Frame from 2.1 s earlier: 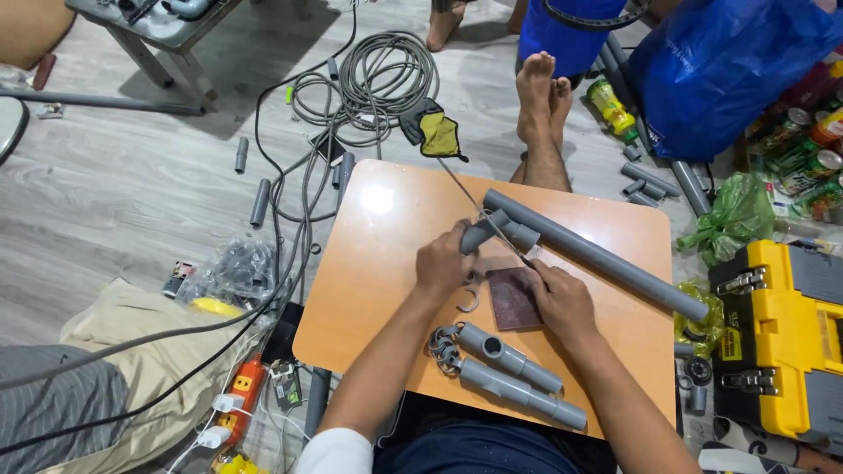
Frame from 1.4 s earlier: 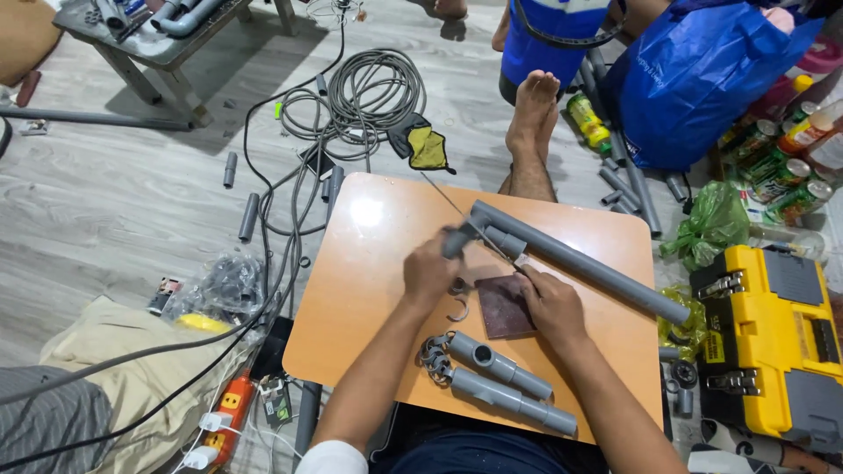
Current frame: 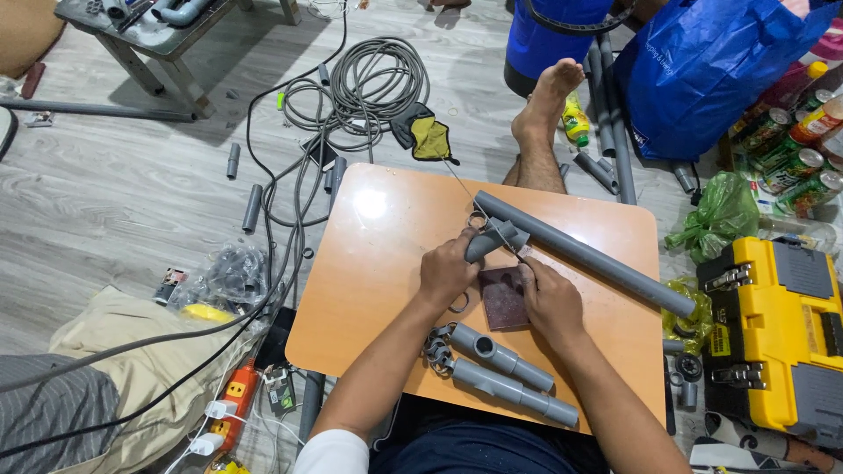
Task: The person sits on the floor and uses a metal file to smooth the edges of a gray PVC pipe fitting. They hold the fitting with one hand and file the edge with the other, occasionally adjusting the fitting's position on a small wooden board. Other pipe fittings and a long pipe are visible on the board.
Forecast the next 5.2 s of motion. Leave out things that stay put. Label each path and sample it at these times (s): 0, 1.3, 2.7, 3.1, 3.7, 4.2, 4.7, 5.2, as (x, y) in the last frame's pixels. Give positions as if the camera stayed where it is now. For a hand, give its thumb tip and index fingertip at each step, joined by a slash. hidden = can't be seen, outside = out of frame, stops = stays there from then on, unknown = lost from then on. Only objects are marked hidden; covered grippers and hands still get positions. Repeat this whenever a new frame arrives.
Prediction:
short gray PVC pipe fitting: (486, 242) (488, 243) (472, 231) (479, 236) (469, 227) (468, 225) (480, 237) (481, 239)
left hand: (470, 261)/(472, 231) (477, 263)/(477, 237) (472, 248)/(465, 224) (475, 252)/(467, 227) (465, 244)/(458, 222) (466, 243)/(458, 220) (472, 256)/(468, 225) (475, 258)/(473, 231)
right hand: (524, 266)/(523, 259) (525, 273)/(525, 275) stops

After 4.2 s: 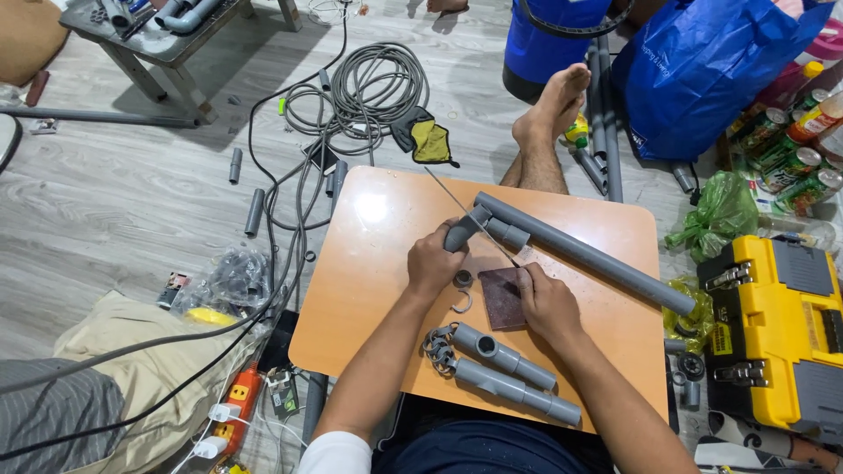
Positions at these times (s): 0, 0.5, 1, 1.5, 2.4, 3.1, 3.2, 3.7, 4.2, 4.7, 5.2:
short gray PVC pipe fitting: (465, 229) (477, 240) (478, 243) (468, 231) (458, 216) (461, 222) (467, 224) (484, 236) (472, 230) (459, 224) (466, 229)
thin metal file: (473, 219) (477, 218) (473, 217) (473, 218) (482, 218) (481, 219) (480, 219) (487, 215) (480, 217) (489, 209) (478, 214)
left hand: (463, 247)/(455, 224) (469, 259)/(465, 229) (472, 261)/(470, 234) (464, 248)/(457, 226) (465, 239)/(454, 230) (459, 240)/(449, 220) (460, 241)/(452, 221) (472, 251)/(465, 226) (466, 246)/(457, 224) (459, 241)/(449, 218) (466, 247)/(457, 221)

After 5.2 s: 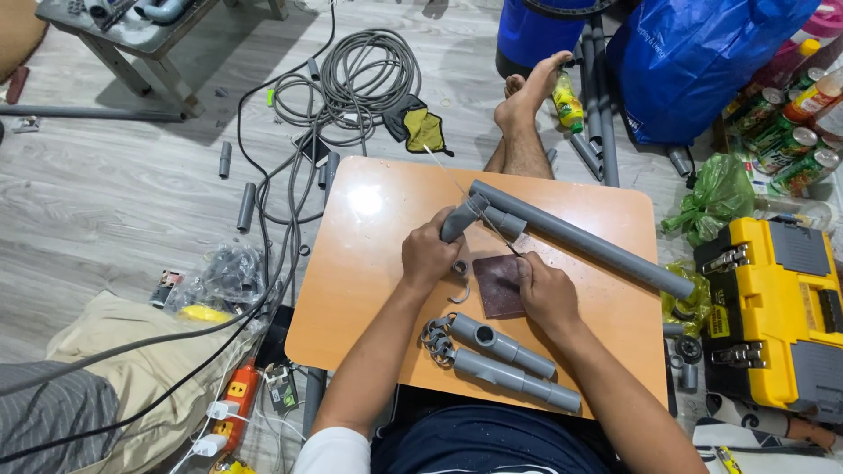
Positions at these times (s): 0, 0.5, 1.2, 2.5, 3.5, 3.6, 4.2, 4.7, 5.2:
short gray PVC pipe fitting: (461, 219) (465, 219) (460, 222) (447, 210) (475, 231) (475, 231) (455, 213) (468, 222) (450, 213)
left hand: (460, 237)/(451, 211) (464, 237)/(454, 214) (462, 238)/(451, 218) (446, 231)/(436, 209) (463, 252)/(466, 221) (467, 252)/(468, 225) (457, 229)/(448, 212) (463, 236)/(454, 220) (446, 228)/(435, 209)

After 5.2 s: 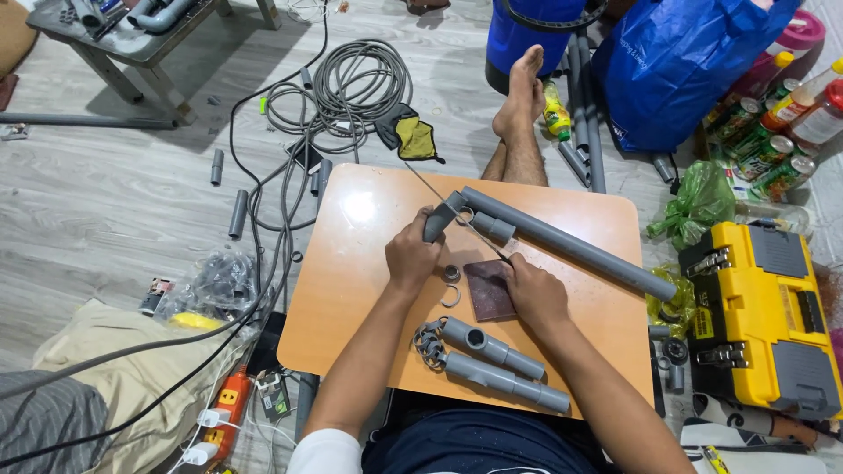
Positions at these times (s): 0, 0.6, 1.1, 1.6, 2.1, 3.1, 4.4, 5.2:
short gray PVC pipe fitting: (443, 217) (449, 221) (441, 213) (451, 224) (450, 218) (453, 223) (471, 236) (465, 222)
thin metal file: (456, 212) (466, 215) (462, 214) (470, 214) (469, 216) (461, 213) (466, 210) (478, 213)
left hand: (438, 232)/(428, 213) (447, 235)/(438, 227) (442, 233)/(431, 215) (457, 240)/(446, 227) (447, 236)/(440, 214) (457, 240)/(449, 217) (479, 253)/(473, 219) (472, 235)/(460, 213)

